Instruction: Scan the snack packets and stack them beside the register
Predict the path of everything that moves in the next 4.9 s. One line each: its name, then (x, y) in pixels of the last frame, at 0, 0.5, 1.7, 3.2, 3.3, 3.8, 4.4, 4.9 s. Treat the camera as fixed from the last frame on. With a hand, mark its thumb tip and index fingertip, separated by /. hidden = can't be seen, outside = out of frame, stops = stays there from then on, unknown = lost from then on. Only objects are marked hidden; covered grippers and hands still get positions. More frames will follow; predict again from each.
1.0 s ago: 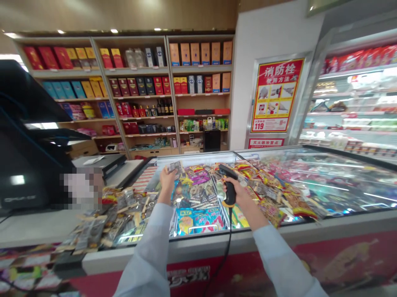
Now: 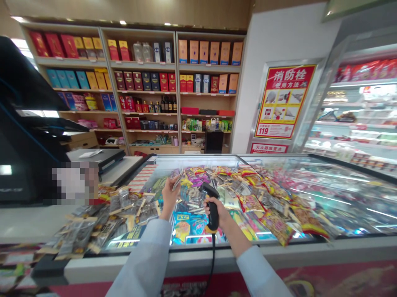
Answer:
black and yellow barcode scanner: (212, 206) (209, 201) (156, 208) (271, 188) (281, 193) (287, 211) (289, 212) (285, 198)
clear brown snack packet: (177, 179) (161, 176) (104, 197) hidden hidden hidden hidden hidden
yellow and red snack packet: hidden hidden hidden hidden hidden hidden (249, 197) (216, 178)
left hand: (179, 184)/(175, 185) (162, 179)/(156, 178) (121, 195)/(120, 191) (215, 184)/(216, 176) (226, 189)/(227, 181) (251, 211)/(252, 198) (246, 208)/(245, 194) (217, 180)/(214, 173)
right hand: (206, 200)/(207, 201) (204, 196)/(205, 197) (151, 201)/(152, 202) (263, 181)/(264, 185) (274, 187)/(274, 190) (282, 202)/(283, 203) (285, 205)/(285, 206) (280, 191)/(281, 191)

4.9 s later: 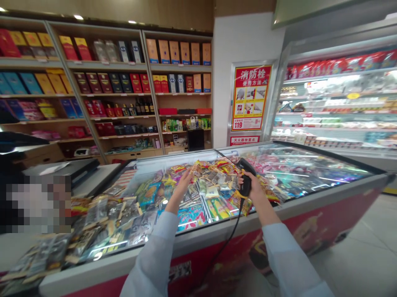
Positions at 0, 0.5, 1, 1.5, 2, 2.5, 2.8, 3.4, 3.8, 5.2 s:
black and yellow barcode scanner: (246, 177) (211, 195) (211, 197) (194, 193) (155, 202) (144, 216) (144, 217) (152, 214) (210, 188) (255, 190)
yellow and red snack packet: (194, 172) (166, 171) (171, 171) (143, 171) (91, 200) (94, 198) stops
left hand: (193, 173)/(191, 168) (168, 175)/(159, 167) (172, 176)/(163, 168) (144, 176)/(128, 167) (93, 200)/(85, 194) (103, 218)/(100, 205) (103, 219)/(100, 206) (104, 217)/(99, 207) (162, 181)/(156, 173) (215, 182)/(214, 171)
right hand: (242, 173)/(244, 173) (203, 191)/(206, 191) (203, 193)/(205, 193) (188, 188)/(190, 189) (149, 198)/(150, 199) (138, 210)/(140, 212) (137, 210)/(139, 212) (146, 208)/(147, 209) (206, 182)/(208, 183) (251, 184)/(252, 185)

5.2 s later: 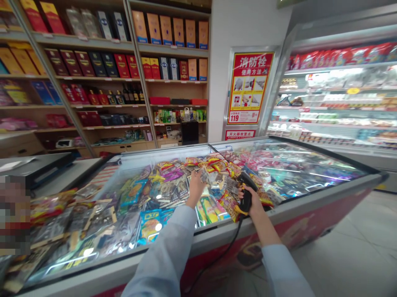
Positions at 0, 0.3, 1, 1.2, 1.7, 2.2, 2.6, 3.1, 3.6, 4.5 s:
black and yellow barcode scanner: (247, 192) (247, 188) (187, 201) (182, 204) (176, 197) (143, 210) (111, 223) (111, 224) (166, 198) (228, 191)
clear brown snack packet: (202, 175) (192, 164) (141, 166) (139, 167) (117, 159) (29, 198) (9, 220) hidden hidden hidden
left hand: (204, 182)/(203, 170) (192, 174)/(189, 161) (143, 179)/(141, 165) (140, 180)/(138, 166) (122, 173)/(111, 157) (48, 200)/(26, 192) (35, 212)/(11, 216) (42, 210)/(26, 205) (131, 185)/(130, 178) (201, 181)/(197, 174)
right hand: (243, 186)/(244, 186) (241, 182)/(244, 183) (179, 194)/(182, 195) (174, 197)/(177, 198) (168, 191)/(170, 193) unknown

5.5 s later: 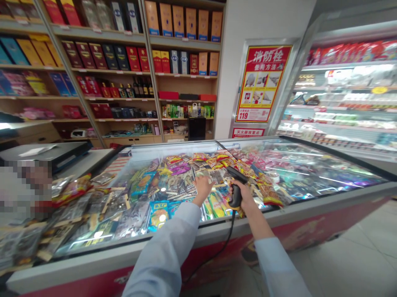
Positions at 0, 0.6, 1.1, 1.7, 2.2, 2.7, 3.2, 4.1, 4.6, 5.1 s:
black and yellow barcode scanner: (236, 188) (236, 189) (236, 189) (234, 185) (171, 184) (126, 200) (122, 205) (123, 205) (131, 202) (170, 195)
clear brown snack packet: (202, 174) (206, 172) (211, 166) (199, 159) (90, 169) (50, 195) (54, 192) (61, 190) (59, 191) (50, 195)
left hand: (214, 181)/(210, 179) (209, 178)/(211, 175) (205, 173)/(206, 168) (191, 166)/(192, 157) (80, 179)/(81, 168) (51, 198)/(52, 191) (72, 191)/(71, 183) (65, 193)/(65, 183) (59, 198)/(49, 189) (100, 185)/(97, 176)
right hand: (231, 180)/(233, 184) (231, 181)/(232, 184) (230, 182)/(232, 184) (228, 178)/(228, 180) (164, 179)/(166, 180) (119, 195)/(122, 196) (116, 200)/(119, 201) (117, 199)/(119, 201) (123, 198)/(127, 199) (166, 187)/(168, 188)

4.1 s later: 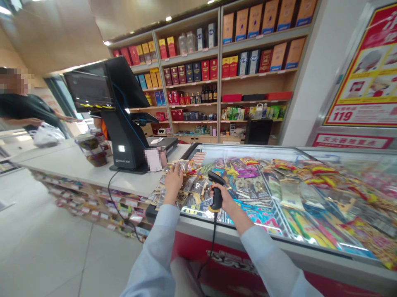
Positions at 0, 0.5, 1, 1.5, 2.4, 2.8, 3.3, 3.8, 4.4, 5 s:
black and yellow barcode scanner: (216, 191) (225, 191) (269, 196) outside outside outside outside outside (396, 217) (305, 210)
clear brown snack packet: hidden hidden hidden hidden (369, 215) (366, 209) (341, 202) (321, 195) (270, 183) (244, 169)
left hand: (181, 170)/(179, 163) (179, 173)/(173, 165) (204, 170)/(199, 163) (295, 186)/(285, 173) (353, 215)/(350, 200) (356, 211)/(356, 203) unknown
right hand: (212, 185)/(213, 186) (219, 185)/(221, 187) (263, 187)/(265, 189) outside outside outside outside outside (376, 206)/(377, 205) (297, 198)/(298, 201)

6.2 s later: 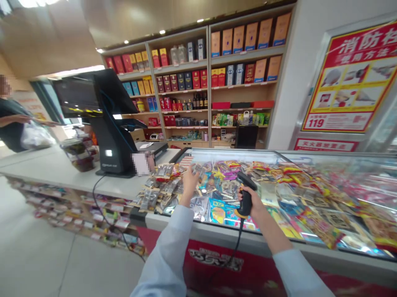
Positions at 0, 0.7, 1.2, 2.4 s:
black and yellow barcode scanner: (246, 195) (205, 194) (205, 195) (214, 182)
clear brown snack packet: (198, 172) (164, 181) hidden hidden
left hand: (197, 173)/(195, 165) (173, 183)/(166, 175) (172, 182)/(169, 177) (181, 173)/(176, 169)
right hand: (241, 188)/(243, 188) (200, 189)/(202, 189) (200, 189)/(201, 190) (210, 177)/(211, 179)

